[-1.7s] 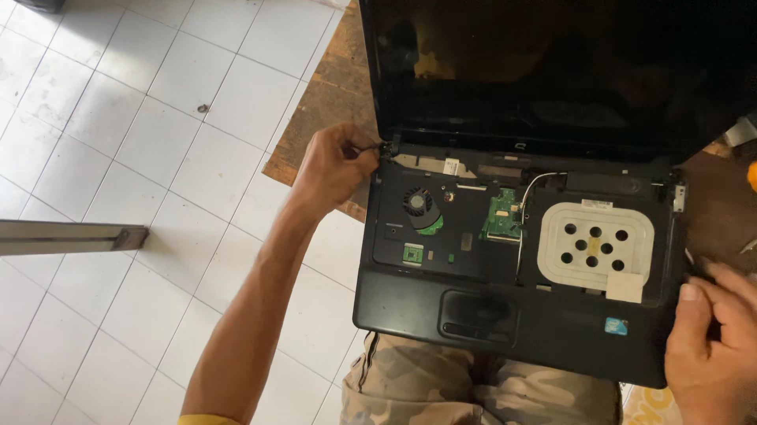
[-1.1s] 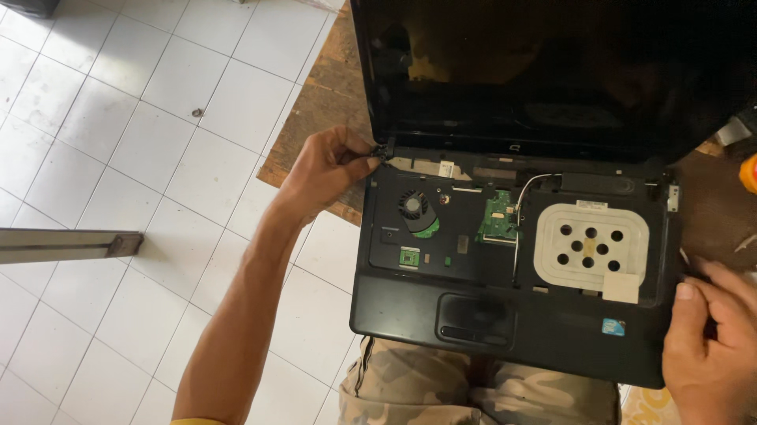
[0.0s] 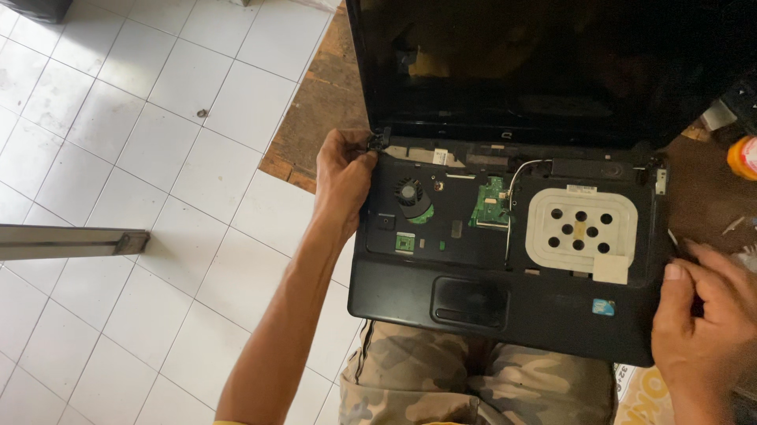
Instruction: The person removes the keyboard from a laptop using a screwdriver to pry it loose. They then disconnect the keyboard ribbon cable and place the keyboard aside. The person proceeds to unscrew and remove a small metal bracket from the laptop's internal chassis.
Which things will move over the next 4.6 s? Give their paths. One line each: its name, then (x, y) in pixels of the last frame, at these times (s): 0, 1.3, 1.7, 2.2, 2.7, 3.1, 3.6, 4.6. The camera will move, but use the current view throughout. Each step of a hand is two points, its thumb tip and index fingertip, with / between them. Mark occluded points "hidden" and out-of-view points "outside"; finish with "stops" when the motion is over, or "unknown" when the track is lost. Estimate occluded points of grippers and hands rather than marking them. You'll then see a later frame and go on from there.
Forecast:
left hand: (369, 161)/(369, 139) (379, 146)/(370, 133) (425, 212)/(422, 167) (447, 249)/(434, 197) (461, 242)/(460, 214) (488, 210)/(495, 206) (488, 212)/(490, 208) (530, 225)/(539, 185)
right hand: (683, 267)/(671, 262) (682, 269)/(676, 268) (679, 272)/(674, 269) (641, 275)/(669, 269) (659, 272)/(667, 271) (660, 270)/(667, 269) (664, 270)/(666, 271) (670, 271)/(674, 269)

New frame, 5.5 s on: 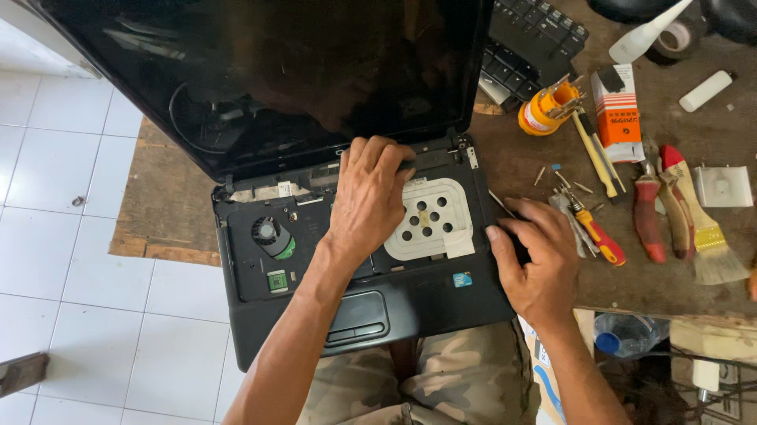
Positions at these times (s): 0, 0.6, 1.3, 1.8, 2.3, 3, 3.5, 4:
left hand: (413, 169)/(411, 159) (417, 170)/(408, 147) (423, 170)/(411, 144) (421, 168)/(412, 144) (422, 169)/(412, 144) (421, 169)/(411, 145) (433, 216)/(431, 173) (352, 334)/(326, 282)

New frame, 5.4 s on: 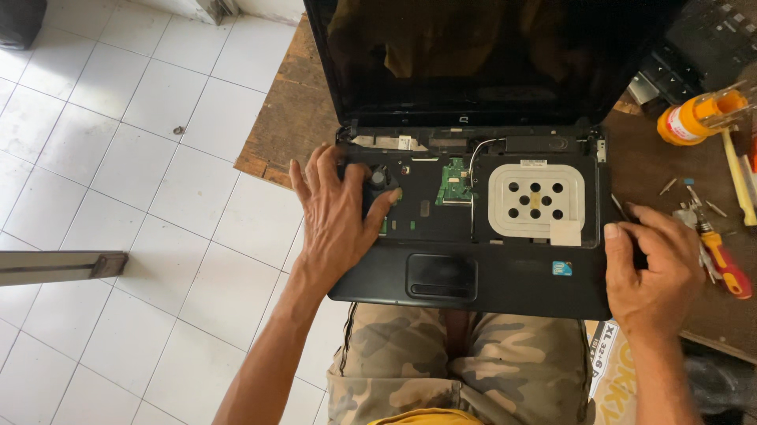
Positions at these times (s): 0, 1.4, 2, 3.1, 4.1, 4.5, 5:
left hand: (395, 193)/(365, 179) (386, 198)/(367, 176) (340, 204)/(335, 179) (342, 225)/(340, 195) (349, 223)/(345, 198) (437, 186)/(457, 149) (446, 180)/(462, 156)

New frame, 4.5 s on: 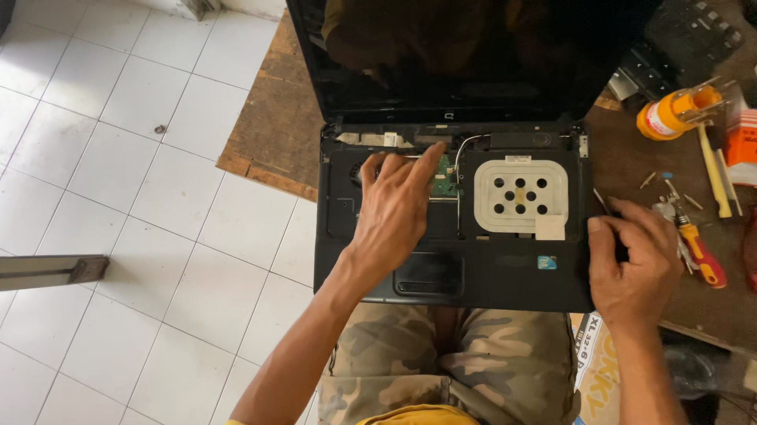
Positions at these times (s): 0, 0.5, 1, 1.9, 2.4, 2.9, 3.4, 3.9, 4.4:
left hand: (422, 184)/(442, 147) (432, 178)/(447, 153) (387, 181)/(371, 143) (345, 161)/(335, 134) (347, 163)/(339, 132) (363, 177)/(340, 136) (404, 169)/(412, 153) (412, 164)/(406, 152) (416, 165)/(405, 153)

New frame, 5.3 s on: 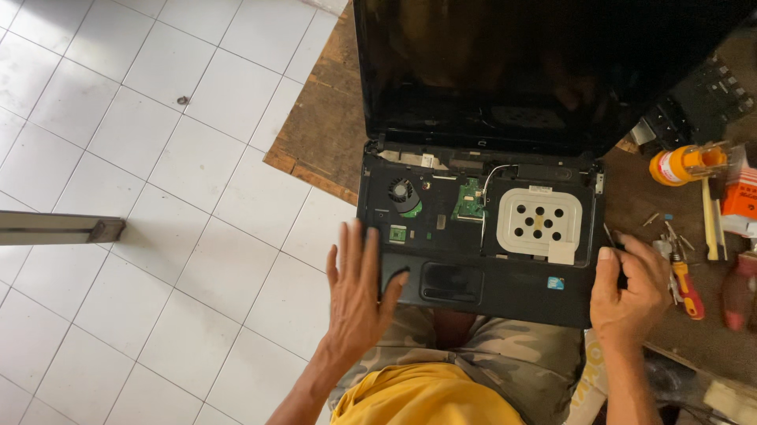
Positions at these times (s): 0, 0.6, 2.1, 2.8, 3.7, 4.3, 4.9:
black laptop with keyboard removed: (480, 159) (477, 142) stops
left hand: (402, 276)/(371, 231) (358, 232)/(345, 204) (353, 264)/(328, 227) (436, 218)/(422, 176) (542, 317)/(546, 248) (530, 317)/(547, 249) (512, 311)/(524, 256)
right hand: (611, 249)/(607, 250) (565, 245)/(584, 246) (569, 248)/(584, 241) (566, 244)/(585, 239) (567, 239)/(581, 236) (562, 275)/(565, 282) (559, 290)/(564, 285)

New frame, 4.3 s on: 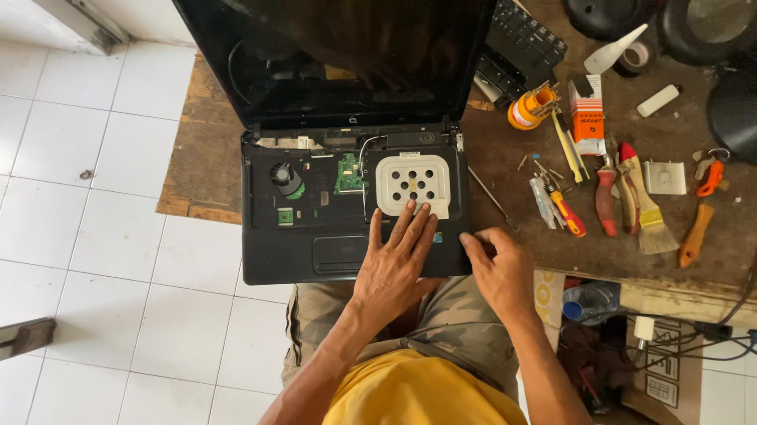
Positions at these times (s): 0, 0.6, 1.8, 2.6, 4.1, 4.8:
left hand: (447, 283)/(437, 217) (428, 282)/(418, 229) (445, 255)/(423, 197) (445, 255)/(423, 197) (449, 255)/(422, 200) (450, 260)/(429, 207)
right hand: (462, 236)/(470, 242) (467, 250)/(472, 245) (462, 197)/(468, 181) (468, 195)/(470, 176) (474, 207)/(473, 189) (473, 206)/(471, 191)

